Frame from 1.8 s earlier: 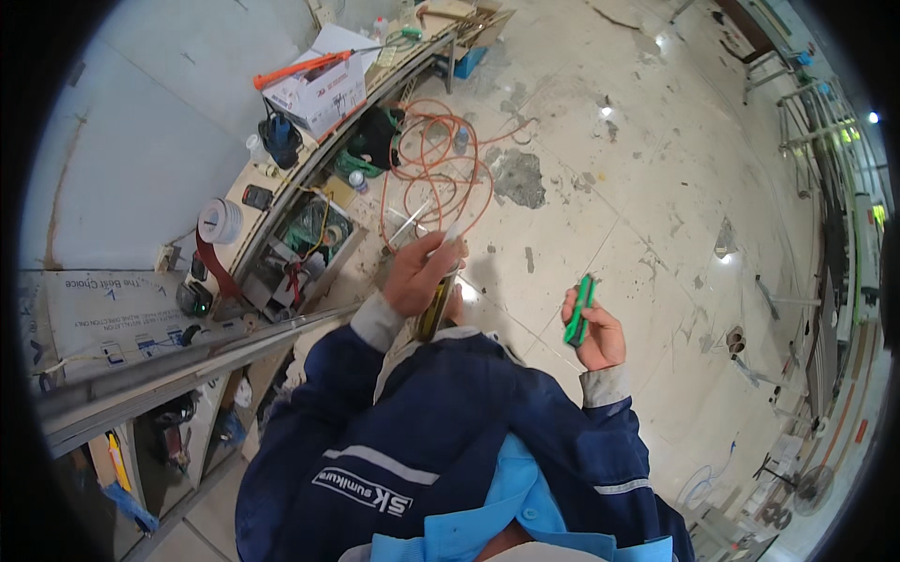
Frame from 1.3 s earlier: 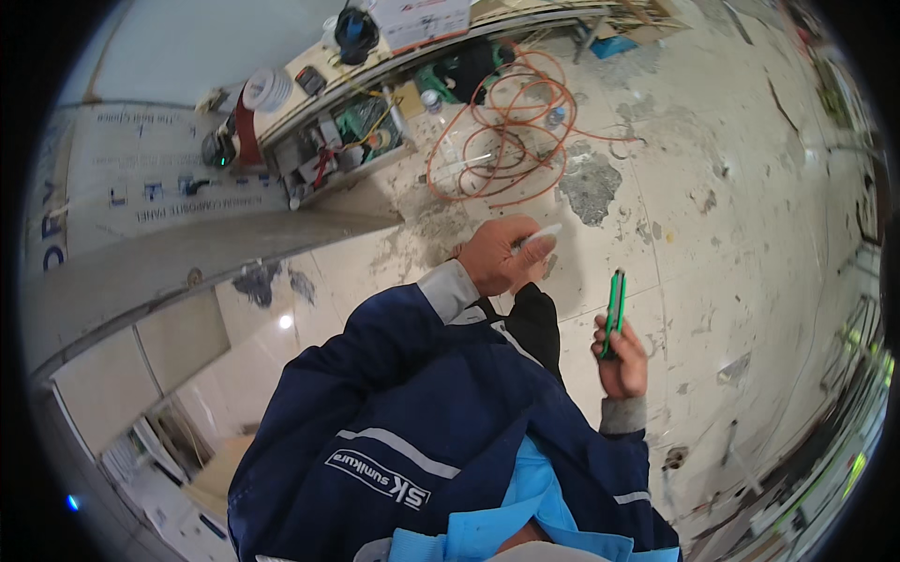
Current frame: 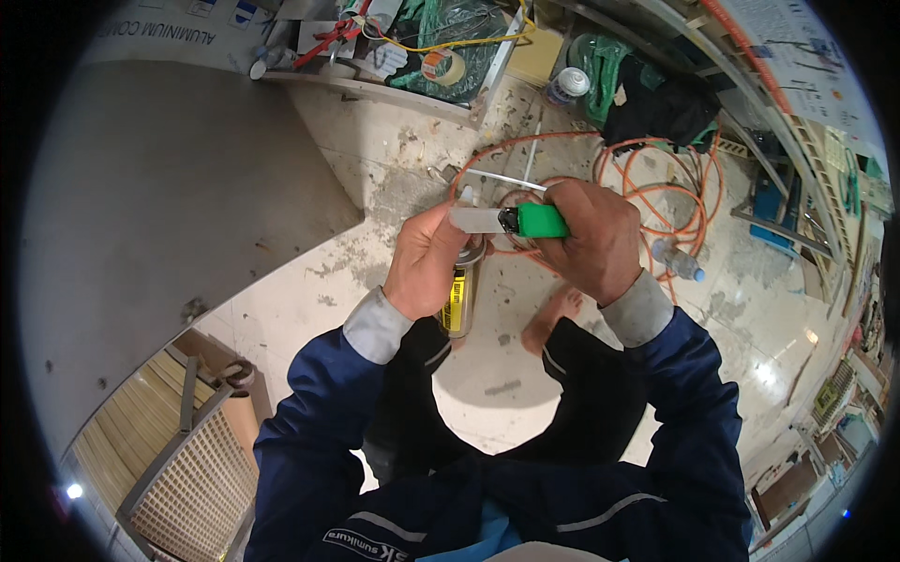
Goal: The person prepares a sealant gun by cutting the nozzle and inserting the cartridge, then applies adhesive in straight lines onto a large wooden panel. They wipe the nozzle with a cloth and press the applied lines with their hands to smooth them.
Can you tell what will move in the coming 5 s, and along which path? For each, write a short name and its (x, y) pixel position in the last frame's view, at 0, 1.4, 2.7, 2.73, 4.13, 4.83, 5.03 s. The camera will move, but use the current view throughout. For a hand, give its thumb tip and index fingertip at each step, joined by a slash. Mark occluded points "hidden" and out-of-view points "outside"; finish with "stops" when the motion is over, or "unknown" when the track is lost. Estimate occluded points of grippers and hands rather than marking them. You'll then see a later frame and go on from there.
gold and yellow adhesive cartridge: (458, 288) (463, 244) (457, 251) (457, 251) (457, 234) (456, 240) (451, 233)
green utility knife: (534, 221) (519, 149) (516, 167) (517, 167) (550, 149) (551, 121) (655, 131)
left hand: (458, 210)/(479, 236) (458, 168)/(472, 206) (452, 192)/(476, 165) (453, 192)/(477, 165) (451, 179)/(475, 176) (468, 190)/(483, 198) (449, 198)/(458, 197)
right hand: (531, 222)/(554, 206) (518, 145)/(525, 132) (507, 157)/(538, 165) (506, 157)/(537, 164) (503, 171)/(491, 164) (514, 133)/(523, 142) (638, 138)/(643, 109)

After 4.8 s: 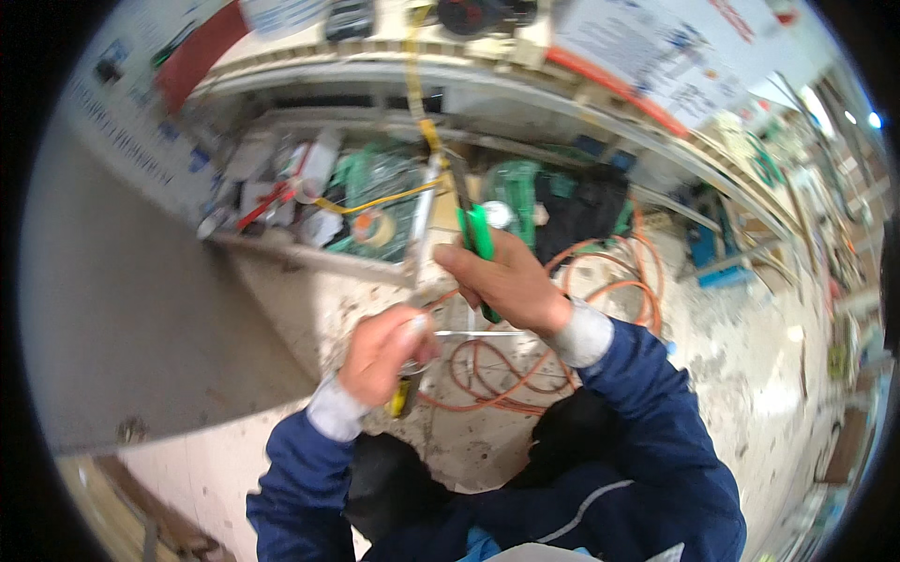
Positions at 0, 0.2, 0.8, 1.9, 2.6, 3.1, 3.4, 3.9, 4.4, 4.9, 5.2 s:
gold and yellow adhesive cartridge: (408, 385) (401, 378) (419, 383) (323, 366) (351, 412) (336, 322) (317, 343) (379, 326) (396, 353) (402, 361) (393, 361)
green utility knife: (477, 239) (577, 219) (707, 235) hidden hidden hidden hidden hidden hidden hidden hidden
thin metal wire with coiled end: hidden hidden hidden (371, 188) (392, 177) (418, 195) (483, 256) (477, 302) (428, 315) (423, 318) (433, 310)
left hand: (410, 327)/(428, 337) (391, 336)/(402, 341) (408, 344)/(415, 355) (340, 358)/(333, 347) (361, 406)/(359, 397) (344, 306)/(339, 300) (309, 295)/(301, 286) (364, 239)/(364, 222) (397, 276)/(394, 278) (394, 286)/(390, 258) (409, 296)/(401, 280)
right hand: (444, 258)/(455, 269) (564, 231)/(560, 205) (698, 243)/(695, 226) (386, 189)/(389, 174) (401, 166)/(406, 157) (417, 189)/(426, 187) (494, 254)/(503, 254) (520, 298)/(512, 310) (445, 332)/(441, 326) (433, 331)/(432, 316) (448, 314)/(458, 343)

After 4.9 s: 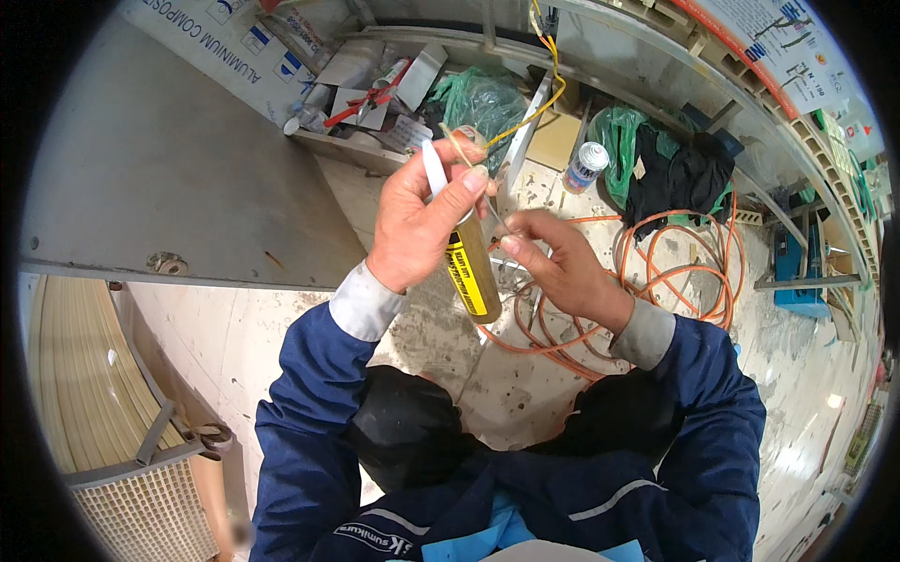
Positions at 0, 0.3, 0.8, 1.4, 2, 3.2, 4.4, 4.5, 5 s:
gold and yellow adhesive cartridge: (467, 263) (458, 260) (462, 254) (515, 243) (506, 177) (329, 66) (311, 58) (312, 58) (310, 71)
thin metal wire with coiled end: (501, 225) (514, 217) (514, 205) (559, 176) (520, 88) (524, 199) (518, 205) (519, 206) (529, 204)
left hand: (478, 178)/(478, 152) (492, 191)/(486, 176) (481, 174)/(480, 160) (523, 248)/(509, 140) (453, 153)/(514, 233) (337, 44)/(339, 51) (334, 25)/(263, 41) (354, 28)/(288, 36) (330, 49)/(313, 56)
right hand: (509, 242)/(510, 229) (529, 226)/(532, 265) (532, 220)/(546, 252) (534, 237)/(531, 231) (513, 143)/(524, 148) (549, 228)/(564, 268) (539, 224)/(553, 276) (535, 221)/(550, 267) (534, 235)/(521, 244)

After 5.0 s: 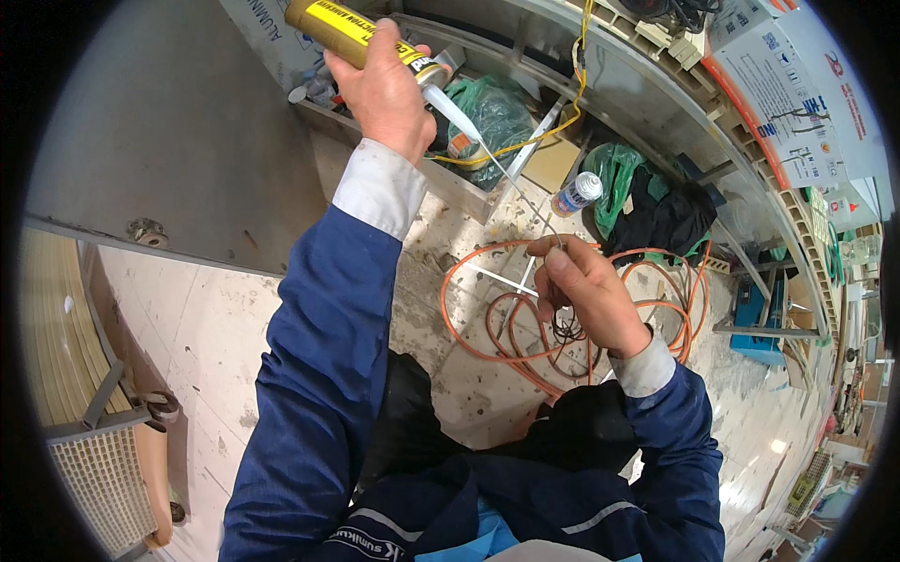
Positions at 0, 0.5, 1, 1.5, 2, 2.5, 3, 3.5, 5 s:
gold and yellow adhesive cartridge: (361, 41) (371, 38) (395, 42) (382, 60) (319, 79) (380, 124) (354, 244) (356, 213) (394, 316)
thin metal wire with coiled end: (544, 222) (530, 199) (531, 207) (526, 198) (600, 251) (582, 251) (498, 201) hidden hidden
left hand: (392, 25)/(365, 27) (393, 30)/(362, 29) (430, 42)/(394, 35) (414, 47)/(383, 47) (318, 64)/(329, 65) (314, 108)/(387, 96) (378, 268)/(354, 211) (325, 179)/(354, 181) (404, 233)/(413, 274)
right hand: (547, 251)/(527, 257) (542, 227)/(542, 263) (542, 223)/(541, 256) (542, 225)/(538, 251) (591, 257)/(587, 267) (566, 245)/(572, 247) (500, 184)/(501, 193) (711, 218)/(699, 218) (820, 314)/(811, 305)

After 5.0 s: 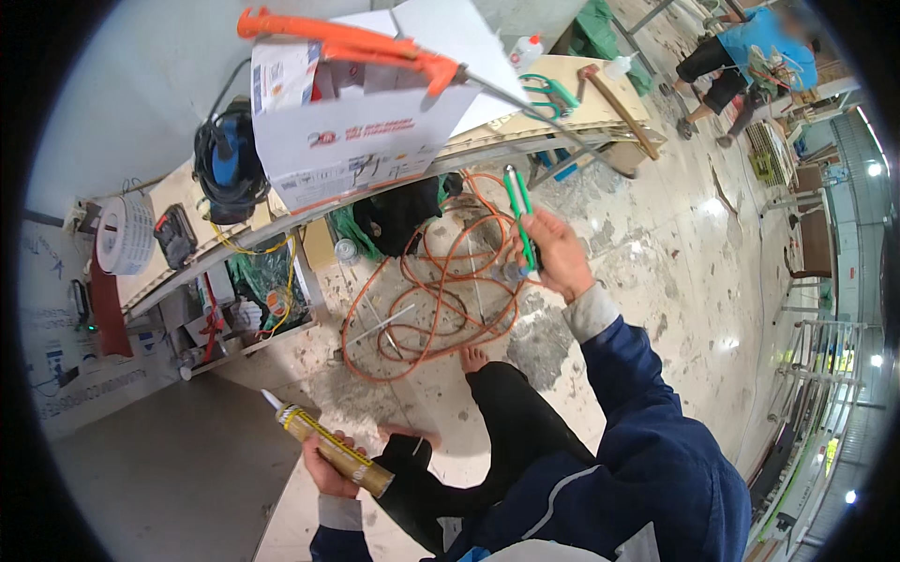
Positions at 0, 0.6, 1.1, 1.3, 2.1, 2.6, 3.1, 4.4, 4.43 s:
gold and yellow adhesive cartridge: (335, 451) (349, 550) (334, 556) (322, 559) outside outside hidden hidden hidden
green utility knife: (522, 218) (641, 424) hidden hidden hidden hidden hidden hidden hidden
orange caulking gun: (380, 49) (380, 49) (380, 49) (380, 49) (355, 43) (380, 4) outside hidden hidden
left hand: (308, 433)/(325, 432) (283, 529)/(326, 511) (264, 535)/(308, 520) (259, 543)/(296, 528) outside/(269, 548) outside/(198, 557) unknown
right hand: (525, 218)/(515, 215) (632, 407)/(625, 400) (646, 447)/(630, 433) (635, 422)/(618, 408) (460, 64)/(497, 96) (435, 73)/(461, 85) (585, 101)/(580, 92) (862, 311)/(852, 292) (864, 315)/(855, 293)

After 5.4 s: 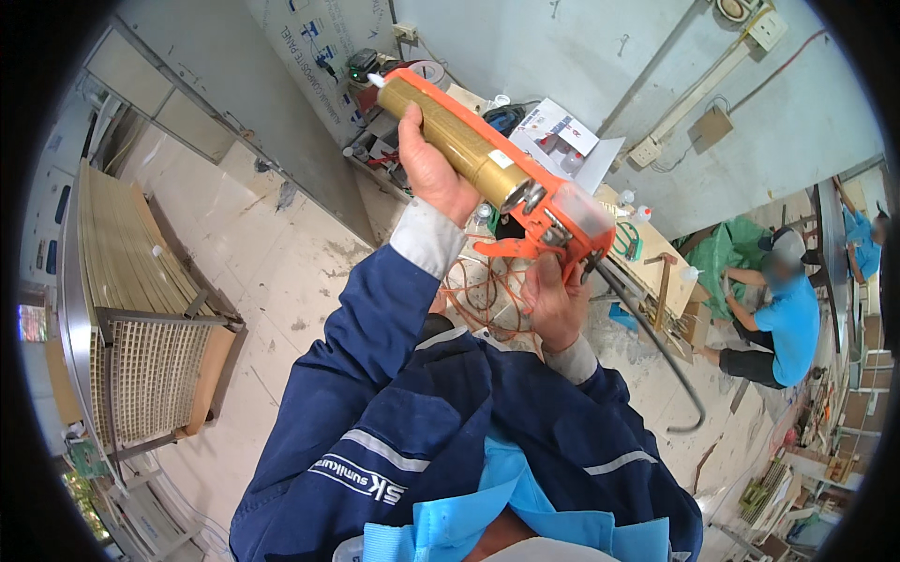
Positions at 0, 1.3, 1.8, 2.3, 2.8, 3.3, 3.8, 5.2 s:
gold and yellow adhesive cartridge: (453, 142) (213, 325) (195, 375) (181, 387) (186, 387) (183, 397) (192, 377) (180, 359)
orange caulking gun: (541, 204) (281, 317) (255, 358) (239, 373) (247, 372) (239, 375) (229, 364) (220, 351)
left hand: (414, 101)/(450, 99) (227, 318)/(233, 292) (187, 367)/(177, 352) (168, 372)/(161, 364) (175, 383)/(172, 367) (173, 397)/(165, 373) (172, 377)/(177, 362) (178, 347)/(186, 340)
right hand: (545, 255)/(541, 253) (313, 344)/(322, 357) (316, 324)/(306, 349) (296, 330)/(290, 363) (304, 327)/(297, 361) (299, 331)/(293, 363) (260, 365)/(276, 387) (471, 328)/(449, 272)

